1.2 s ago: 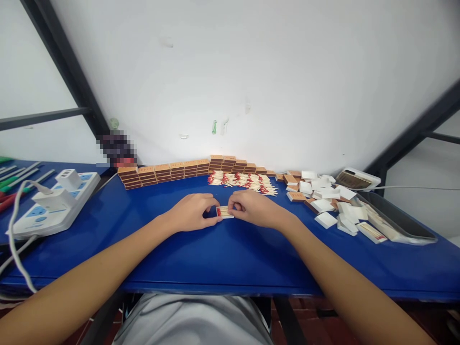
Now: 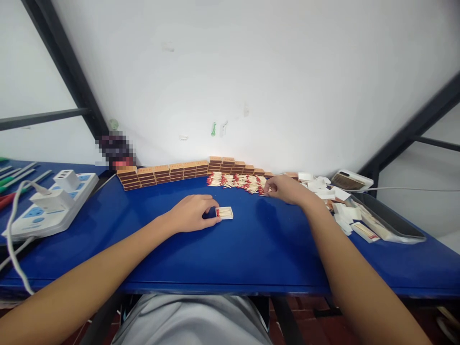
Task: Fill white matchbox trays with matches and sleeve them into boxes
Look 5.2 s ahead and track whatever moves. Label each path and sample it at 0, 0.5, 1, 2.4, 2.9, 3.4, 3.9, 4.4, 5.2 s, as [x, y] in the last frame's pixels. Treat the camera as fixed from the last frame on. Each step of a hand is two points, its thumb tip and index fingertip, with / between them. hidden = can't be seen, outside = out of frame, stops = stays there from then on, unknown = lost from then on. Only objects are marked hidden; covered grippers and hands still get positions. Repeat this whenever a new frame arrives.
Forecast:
red-tipped match: hidden hidden [268, 198] [270, 199] [268, 198] [245, 200] [225, 208] [223, 210] hidden
right hand: [268, 193]/[265, 195] [265, 197]/[264, 199] [271, 197]/[271, 200] [272, 199]/[271, 200] [272, 200]/[272, 201] [248, 201]/[250, 203] [231, 208]/[231, 211] [227, 210]/[227, 212] [227, 207]/[227, 209]

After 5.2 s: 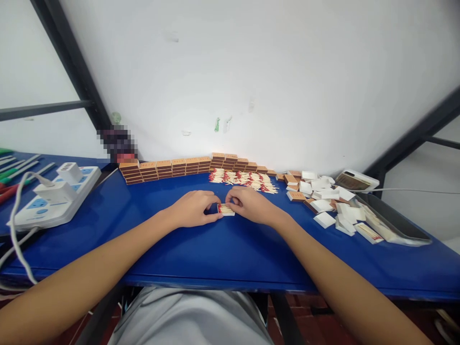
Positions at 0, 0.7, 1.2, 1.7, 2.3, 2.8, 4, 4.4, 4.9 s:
right hand: [229, 204]/[229, 206] [230, 206]/[231, 208] [229, 205]/[230, 208] [225, 206]/[228, 209] [228, 205]/[228, 206] [230, 206]/[226, 209] [234, 205]/[224, 209] [236, 204]/[223, 209] [239, 204]/[230, 208]

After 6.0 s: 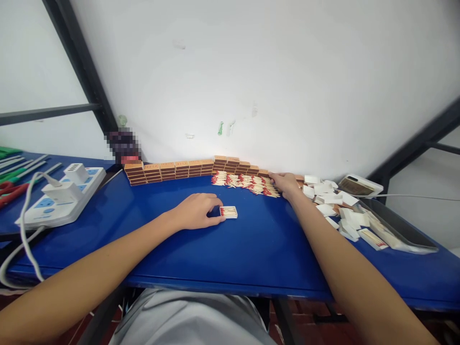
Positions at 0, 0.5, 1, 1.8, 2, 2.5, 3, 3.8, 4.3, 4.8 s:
white matchbox tray: [229, 212] [229, 212] [224, 199] [219, 189] [220, 189] [218, 190] hidden hidden hidden hidden
orange-brown matchbox sleeve: [274, 175] [274, 175] [271, 162] [233, 184] [233, 184] [227, 185] [220, 195] [218, 190] [219, 195] [178, 152]
left hand: [225, 218]/[221, 212] [225, 217]/[221, 212] [222, 206]/[217, 199] [217, 195]/[213, 189] [216, 195]/[213, 189] [219, 195]/[216, 188] [225, 204]/[218, 190] [221, 198]/[216, 189] [222, 208]/[217, 190] [178, 161]/[172, 152]
right hand: [267, 173]/[271, 180] [267, 174]/[270, 180] [273, 166]/[272, 169] [237, 184]/[242, 189] [236, 184]/[240, 189] [233, 186]/[230, 179] [227, 185]/[216, 189] [228, 185]/[218, 184] [224, 189]/[214, 194] [229, 187]/[223, 183]

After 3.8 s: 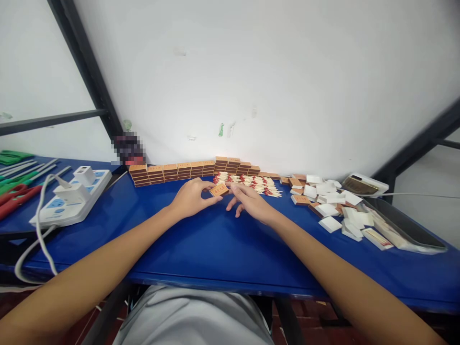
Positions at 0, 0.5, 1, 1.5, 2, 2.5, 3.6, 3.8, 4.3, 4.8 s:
orange-brown matchbox sleeve: [219, 190] [220, 194] [179, 154] [157, 164] [155, 166] hidden [154, 164] stops
white matchbox tray: hidden hidden hidden hidden hidden hidden [306, 184] [286, 180] [229, 213] [228, 212]
left hand: [222, 198]/[218, 189] [224, 208]/[218, 190] [180, 162]/[174, 154] [161, 172]/[152, 163] [160, 173]/[150, 165] [175, 161]/[173, 155] [212, 200]/[212, 198] [212, 201]/[213, 198] [220, 218]/[220, 200] [222, 217]/[225, 202]
right hand: [229, 185]/[220, 184] [225, 189]/[216, 194] [230, 187]/[225, 183] [229, 189]/[225, 189] [229, 191]/[225, 189] [233, 189]/[235, 196] [305, 189]/[310, 185] [285, 181]/[288, 183] [242, 199]/[245, 202] [280, 196]/[281, 196]

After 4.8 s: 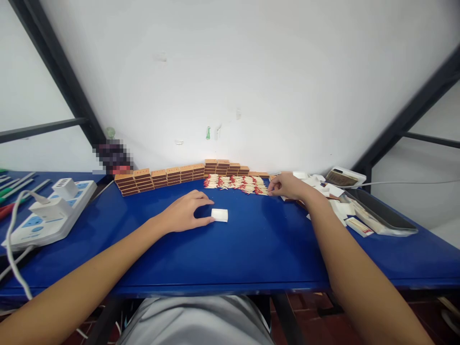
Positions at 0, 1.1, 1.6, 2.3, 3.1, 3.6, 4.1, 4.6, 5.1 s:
right hand: [269, 195]/[270, 195] [262, 198]/[264, 199] [259, 197]/[263, 197] [247, 194]/[249, 197] [235, 199]/[236, 202] [268, 197]/[267, 196] [266, 198]/[268, 199] [266, 199]/[270, 201] [264, 197]/[267, 198]

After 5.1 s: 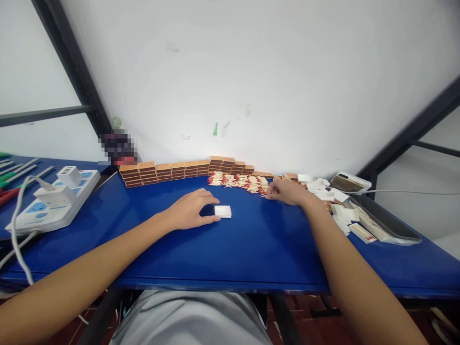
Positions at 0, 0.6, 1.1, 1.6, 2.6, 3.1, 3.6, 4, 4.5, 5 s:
red-tipped match: [264, 196] [256, 198] [257, 198] [254, 199] [223, 210] hidden hidden hidden hidden hidden
right hand: [267, 197]/[270, 198] [260, 200]/[262, 202] [263, 199]/[264, 202] [260, 200]/[263, 203] [227, 207]/[228, 209] [266, 189]/[264, 192] [272, 192]/[270, 192] [273, 197]/[274, 197] [274, 195]/[273, 196] [271, 195]/[270, 196]

